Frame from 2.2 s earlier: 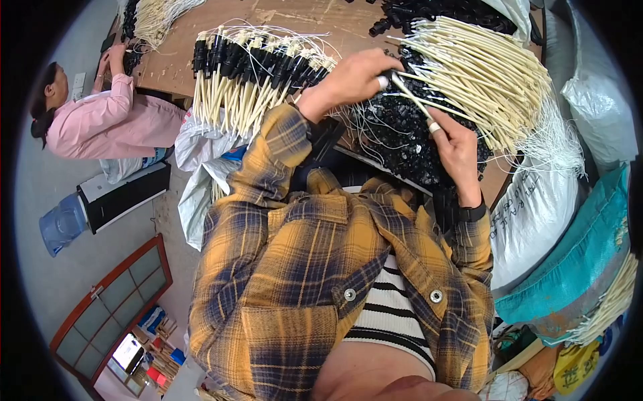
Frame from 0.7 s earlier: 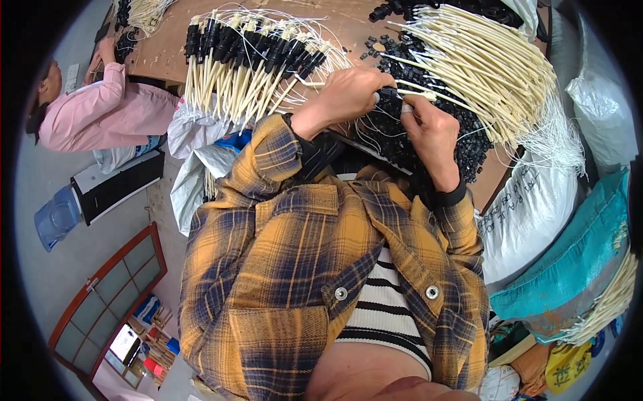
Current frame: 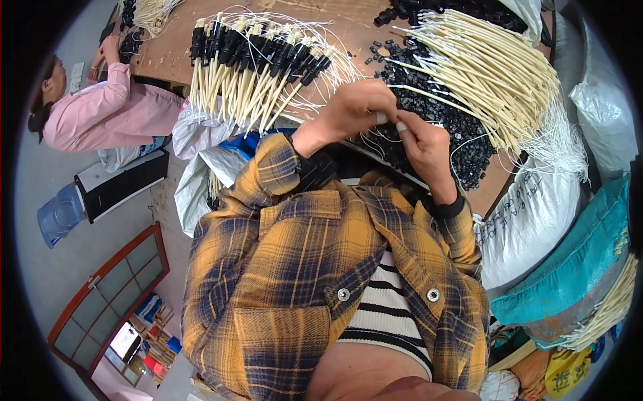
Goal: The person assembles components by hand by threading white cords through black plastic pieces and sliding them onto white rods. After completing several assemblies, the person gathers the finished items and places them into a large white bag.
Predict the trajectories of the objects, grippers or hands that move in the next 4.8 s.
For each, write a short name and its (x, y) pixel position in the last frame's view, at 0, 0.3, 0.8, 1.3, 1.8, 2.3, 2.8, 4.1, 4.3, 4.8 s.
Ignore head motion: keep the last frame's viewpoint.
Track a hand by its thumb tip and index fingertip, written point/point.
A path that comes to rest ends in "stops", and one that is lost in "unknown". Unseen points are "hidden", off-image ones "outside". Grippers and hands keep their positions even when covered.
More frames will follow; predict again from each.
cream rod with white cord: (388, 111) (387, 118) (389, 115) (391, 112) (394, 109) (333, 76) hidden hidden hidden hidden
black plastic sleeve: (400, 114) (404, 121) (401, 118) (399, 113) (397, 109) (341, 73) hidden hidden hidden hidden
cream rod with white cord: hidden hidden hidden hidden hidden (426, 98) (432, 95) (411, 96) (405, 92) (391, 82)
black plastic sleeve: hidden hidden hidden hidden hidden hidden hidden (373, 79) (421, 116) (391, 84)
left hand: (391, 118)/(394, 114) (368, 59)/(371, 45) (412, 110)/(433, 108) (390, 94)/(395, 84) (388, 113)/(404, 103) (331, 69)/(340, 63) (388, 27)/(399, 14) (366, 76)/(389, 72) (401, 107)/(420, 100) (395, 95)/(398, 86)
right hand: (400, 121)/(397, 111) (416, 118)/(415, 116) (416, 112)/(410, 107) (410, 118)/(410, 108) (420, 128)/(412, 110) (397, 120)/(400, 115) (464, 105)/(467, 100) (443, 121)/(439, 109) (420, 113)/(431, 110) (387, 127)/(397, 116)

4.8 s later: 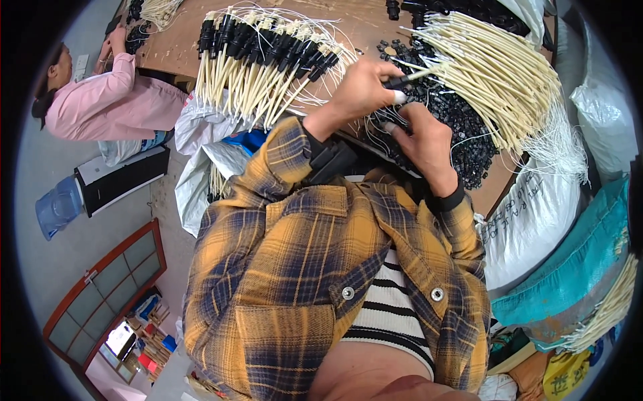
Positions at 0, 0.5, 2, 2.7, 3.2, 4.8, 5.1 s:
cream rod with white cord: (396, 81) (393, 84) (375, 115) hidden hidden hidden hidden
black plastic sleeve: (396, 82) (394, 85) (402, 117) hidden hidden hidden hidden
left hand: (400, 94)/(403, 85) (389, 95)/(399, 83) (384, 66)/(389, 61) (412, 86)/(423, 80) (409, 94)/(416, 90) (262, 38)/(255, 20) (388, 28)/(401, 14)
right hand: (391, 124)/(402, 114) (418, 116)/(420, 108) (415, 113)/(413, 108) (432, 104)/(429, 106) (417, 104)/(419, 98) (414, 105)/(415, 94) (466, 103)/(470, 95)

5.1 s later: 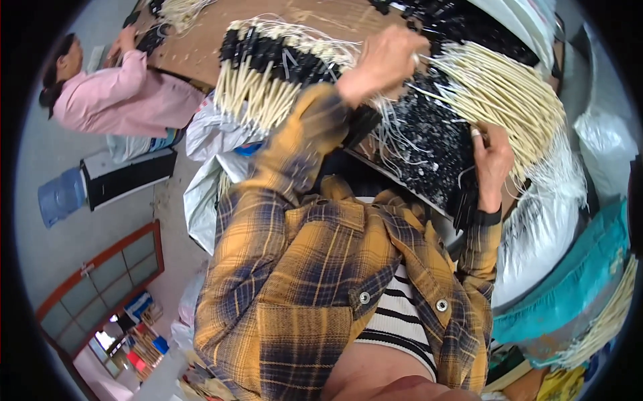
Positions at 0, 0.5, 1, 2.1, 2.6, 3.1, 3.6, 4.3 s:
cream rod with white cord: hidden (452, 109) (424, 116) (429, 138) (403, 95) (407, 109) (373, 114) (368, 120)
black plastic sleeve: hidden (407, 65) (402, 94) hidden (399, 98) (409, 109) (406, 122) hidden
left hand: (406, 54)/(419, 41) (401, 69)/(409, 56) (388, 94)/(413, 91) (404, 105)/(422, 115) (399, 108)/(402, 103) (412, 124)/(418, 116) (387, 118)/(409, 112) (411, 130)/(414, 129)
right hand: (475, 131)/(480, 124) (478, 132)/(479, 119) (438, 140)/(438, 130) (439, 150)/(447, 133) (439, 150)/(445, 142) (416, 144)/(422, 133) (428, 138)/(427, 128) (417, 140)/(418, 129)

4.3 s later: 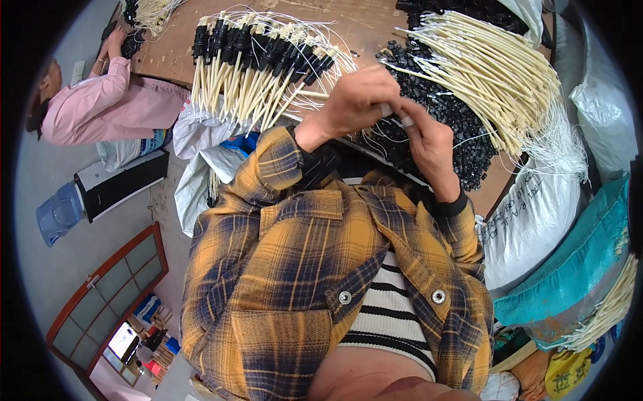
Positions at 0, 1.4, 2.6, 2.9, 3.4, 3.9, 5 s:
cream rod with white cord: (347, 98) (381, 108) (375, 104) (382, 101) (385, 101) (388, 101) hidden
black plastic sleeve: hidden (409, 115) (402, 111) (407, 109) (404, 106) (401, 102) hidden
left hand: (394, 105)/(397, 103) (370, 56)/(377, 52) (354, 55)/(359, 43) (373, 54)/(381, 43) (408, 96)/(413, 85) (400, 113)/(414, 97) (339, 10)/outside
right hand: (402, 115)/(402, 104) (420, 105)/(419, 113) (415, 108)/(410, 107) (418, 107)/(413, 107) (418, 103)/(414, 100) (432, 115)/(424, 100) (411, 99)/(414, 84)

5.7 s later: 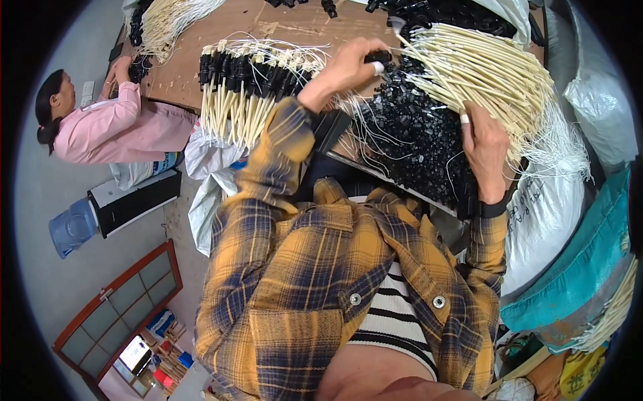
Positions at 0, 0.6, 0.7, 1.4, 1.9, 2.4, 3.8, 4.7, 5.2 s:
cream rod with white cord: (444, 86) (429, 133) (423, 128) (380, 94) (341, 106) (344, 111) hidden hidden (384, 133)
black plastic sleeve: (378, 58) (391, 110) (430, 140) (384, 92) (384, 108) hidden hidden hidden (412, 136)
left hand: (377, 65)/(387, 52) (390, 113)/(408, 109) (411, 135)/(422, 126) (384, 110)/(388, 98) (367, 110)/(387, 98) (379, 123)/(399, 114) (389, 121)/(390, 109) (405, 131)/(410, 129) (356, 66)/(363, 58)
right hand: (466, 114)/(467, 106) (432, 142)/(434, 135) (422, 133)/(427, 126) (396, 133)/(405, 122) (412, 127)/(411, 120) (404, 129)/(403, 118) (405, 129)/(404, 119) (414, 136)/(412, 129) (424, 133)/(422, 130)

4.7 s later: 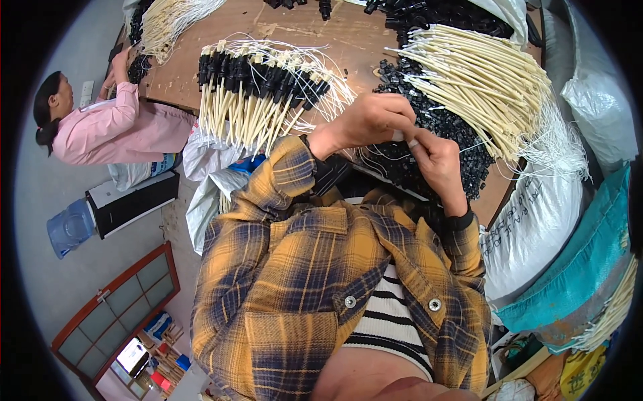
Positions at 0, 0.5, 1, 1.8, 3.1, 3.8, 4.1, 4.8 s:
cream rod with white cord: hidden (382, 134) (383, 126) hidden (275, 69) hidden hidden hidden
black plastic sleeve: hidden (410, 136) (411, 132) hidden (280, 63) hidden hidden hidden
bundle of cream rods with black sleeves: (255, 95) (255, 95) (255, 95) (255, 95) (255, 95) (266, 85) (271, 61) (259, 46)
left hand: (403, 132)/(408, 129) (354, 67)/(361, 59) (381, 84)/(387, 78) (401, 117)/(408, 100) (274, 71)/(273, 60) (241, 84)/(222, 60) (277, 81)/(228, 61) (260, 74)/(223, 70)
right hand: (412, 136)/(410, 129) (422, 134)/(420, 130) (422, 128)/(419, 129) (408, 126)/(407, 122) (453, 132)/(452, 117) (326, 106)/(326, 102) (293, 72)/(293, 77) (276, 63)/(277, 64)

